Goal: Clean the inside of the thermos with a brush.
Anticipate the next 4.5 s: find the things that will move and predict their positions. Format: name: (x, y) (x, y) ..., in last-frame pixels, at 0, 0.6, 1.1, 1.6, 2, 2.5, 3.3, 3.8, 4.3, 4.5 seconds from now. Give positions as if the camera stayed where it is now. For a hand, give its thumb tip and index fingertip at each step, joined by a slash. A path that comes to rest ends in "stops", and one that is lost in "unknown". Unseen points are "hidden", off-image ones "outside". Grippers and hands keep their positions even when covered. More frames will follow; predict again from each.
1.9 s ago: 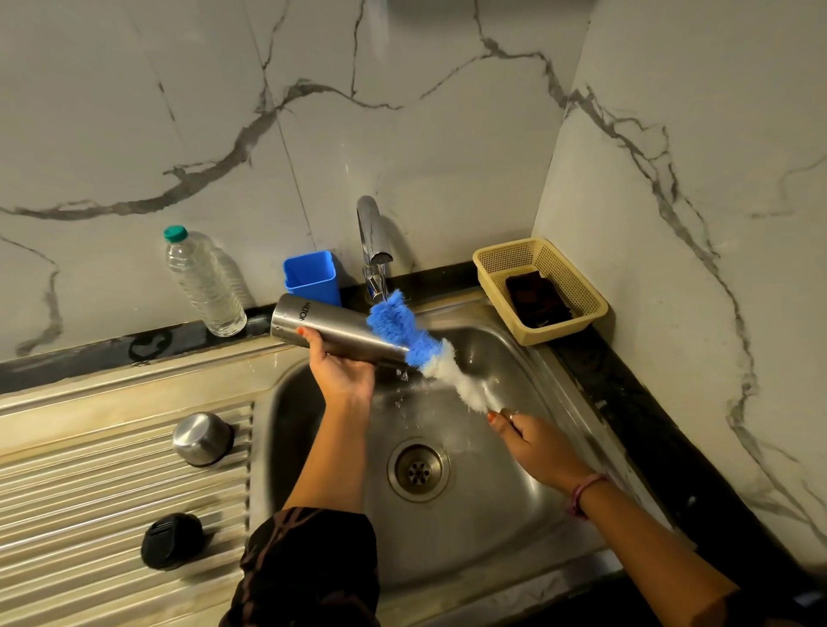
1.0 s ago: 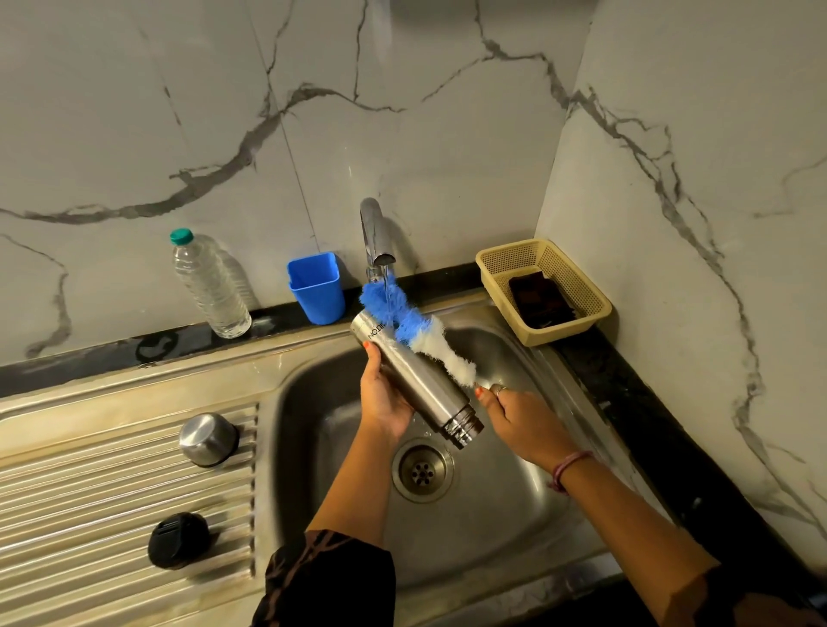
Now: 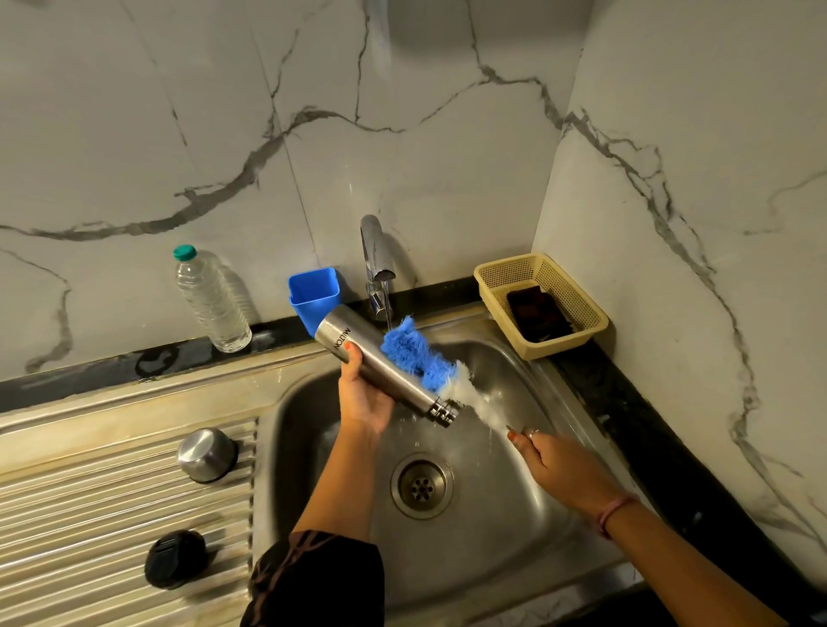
stainless steel thermos: (381, 363) (367, 355) (413, 387) (387, 368) (404, 377) (365, 353) (397, 370) (414, 370) (368, 348) (389, 360)
blue and white bottle brush: (459, 387) (470, 394) (426, 354) (451, 381) (425, 351) (484, 394) (458, 386) (429, 340) (485, 392) (455, 373)
left hand: (364, 345)/(376, 346) (348, 337)/(359, 340) (384, 351)/(405, 353) (366, 347)/(384, 349) (386, 350)/(395, 351) (350, 338)/(361, 345) (375, 348)/(391, 348) (388, 349)/(402, 348) (344, 336)/(362, 343) (367, 342)/(384, 343)
right hand: (511, 435)/(530, 466) (530, 443)/(546, 474) (478, 400)/(493, 431) (503, 433)/(520, 466) (478, 402)/(496, 433) (545, 447)/(559, 477) (508, 439)/(526, 472) (485, 392)/(502, 422) (545, 443)/(560, 473) (512, 421)/(533, 453)

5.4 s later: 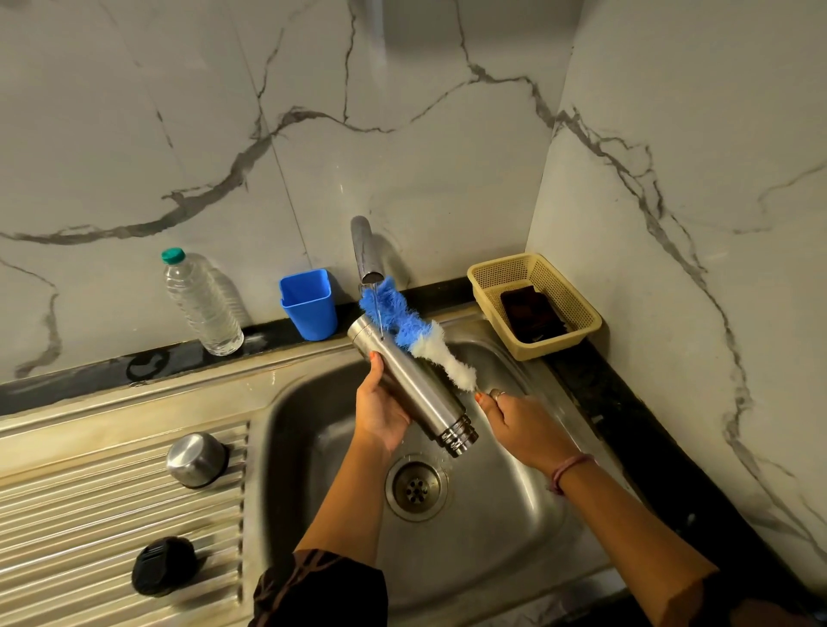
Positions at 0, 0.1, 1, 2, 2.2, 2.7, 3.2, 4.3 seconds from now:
stainless steel thermos: (411, 383) (411, 381) (395, 367) (389, 375) (411, 394) (382, 373) (412, 385) (360, 362)
blue and white bottle brush: (432, 346) (429, 357) (438, 360) (452, 387) (427, 353) (459, 397) (431, 362) (479, 399)
left hand: (383, 356)/(402, 357) (383, 352)/(401, 353) (374, 343)/(387, 345) (368, 352)/(383, 354) (389, 363)/(407, 368) (371, 348)/(379, 353) (390, 359)/(405, 360) (348, 343)/(346, 356)
right hand: (480, 399)/(497, 428) (481, 406)/(499, 434) (488, 405)/(504, 435) (502, 434)/(522, 467) (476, 401)/(495, 431) (510, 453)/(529, 485) (484, 415)/(500, 447) (538, 445)/(550, 474)

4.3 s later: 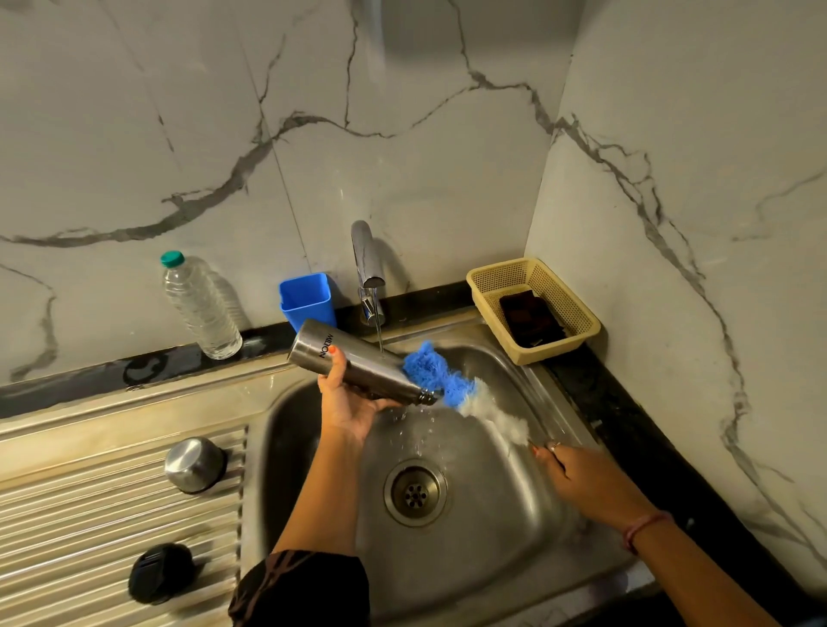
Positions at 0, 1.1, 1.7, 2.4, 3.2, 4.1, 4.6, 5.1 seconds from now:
stainless steel thermos: (360, 366) (305, 382) (307, 380) (303, 381) (303, 375) (304, 376) (303, 372) (307, 367)
blue and white bottle brush: (479, 403) (430, 417) (417, 396) (406, 394) (402, 377) (405, 384) (404, 387) (409, 391)
left hand: (349, 347)/(345, 360) (309, 364)/(298, 381) (315, 366)/(301, 376) (308, 365)/(299, 376) (294, 359)/(299, 374) (321, 362)/(312, 378) (322, 361)/(308, 376) (331, 363)/(314, 372)
right hand: (538, 449)/(550, 479) (477, 463)/(462, 419) (463, 433)/(441, 397) (451, 425)/(430, 395) (437, 413)/(425, 366) (442, 421)/(429, 400) (442, 422)/(424, 401) (451, 422)/(451, 435)

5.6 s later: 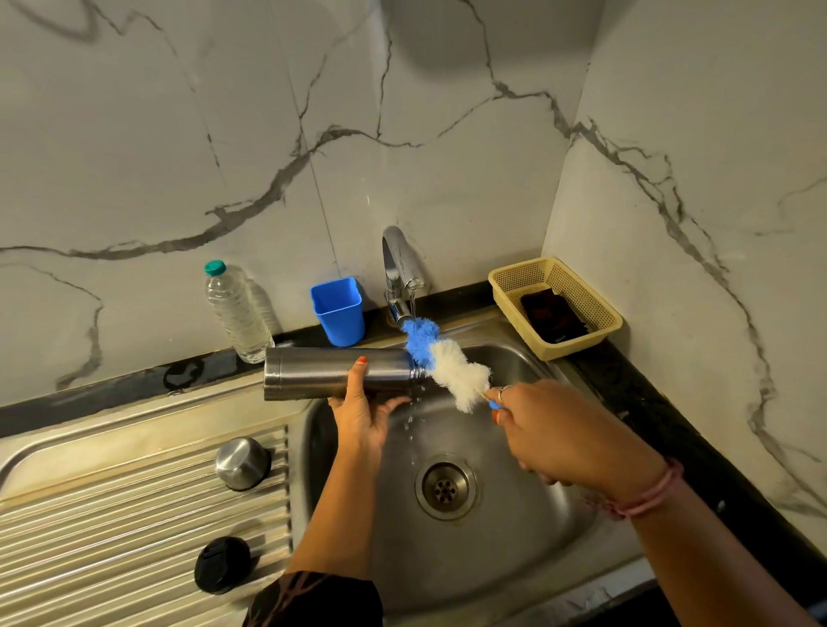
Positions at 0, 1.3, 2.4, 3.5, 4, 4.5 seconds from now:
right hand: (501, 403)/(494, 404) (490, 406)/(481, 401) (496, 408)/(486, 400) (507, 412)/(491, 385) (492, 411)/(478, 393) (503, 421)/(488, 395)

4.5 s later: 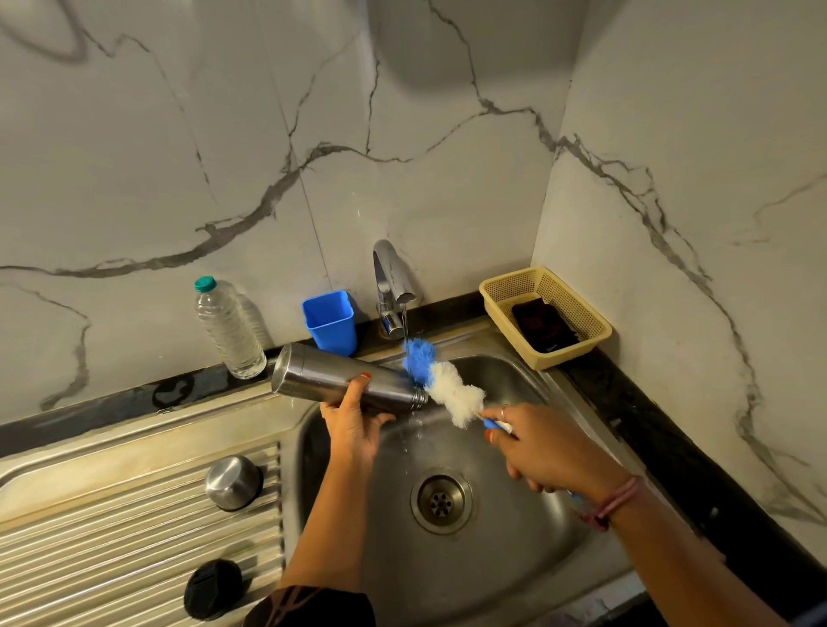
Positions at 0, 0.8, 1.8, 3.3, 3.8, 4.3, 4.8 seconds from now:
stainless steel thermos: (348, 380) (388, 371) (416, 387) (416, 388) (411, 375) stops
blue and white bottle brush: (455, 393) (511, 389) (509, 377) (510, 380) (506, 374) stops
left hand: (371, 379)/(347, 379) (402, 375)/(383, 371) (439, 395)/(402, 374) (441, 397)/(400, 365) (430, 397)/(393, 350) (430, 395)/(392, 334) (424, 394)/(393, 330)
right hand: (496, 433)/(481, 407) (548, 421)/(542, 430) (545, 422)/(539, 427) (543, 423)/(537, 430) (536, 415)/(530, 421) (533, 409)/(528, 414) (531, 411)/(525, 416)

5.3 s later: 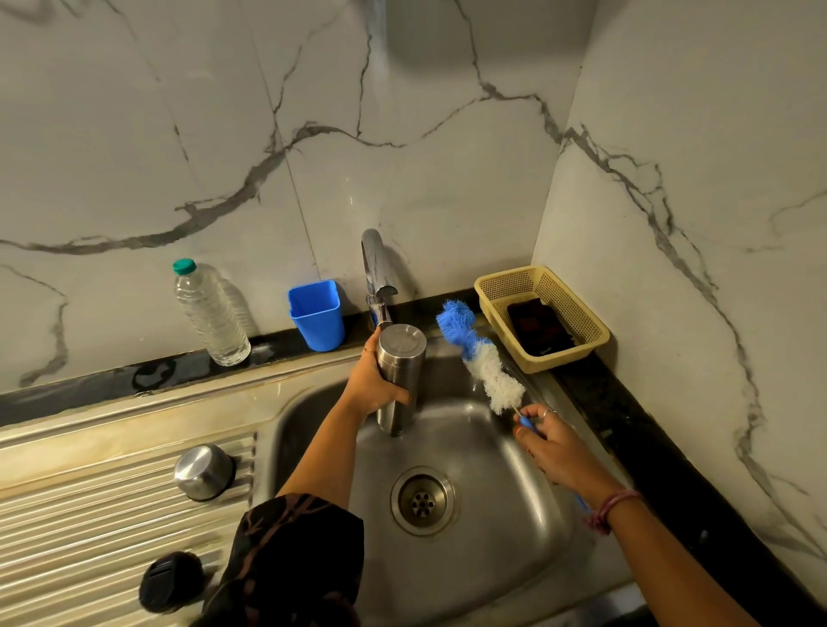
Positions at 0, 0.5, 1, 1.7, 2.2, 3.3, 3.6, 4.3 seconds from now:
stainless steel thermos: (399, 375) (393, 429) (381, 446) (337, 447) (228, 446) (9, 472) (19, 458) (30, 449)
blue and white bottle brush: (495, 378) (504, 399) (481, 422) (438, 451) (381, 481) (325, 501) (325, 491) (321, 482)
left hand: (410, 404)/(383, 336) (413, 430)/(371, 390) (392, 434)/(357, 405) (344, 447)/(323, 415) (240, 465)/(216, 411) (41, 485)/outside (49, 472)/outside (69, 470)/outside
right hand: (516, 427)/(514, 422) (531, 453)/(530, 447) (515, 476)/(513, 471) (461, 510)/(459, 501) (396, 549)/(400, 530) (331, 561)/(334, 557) (332, 552)/(334, 546) (329, 540)/(330, 536)

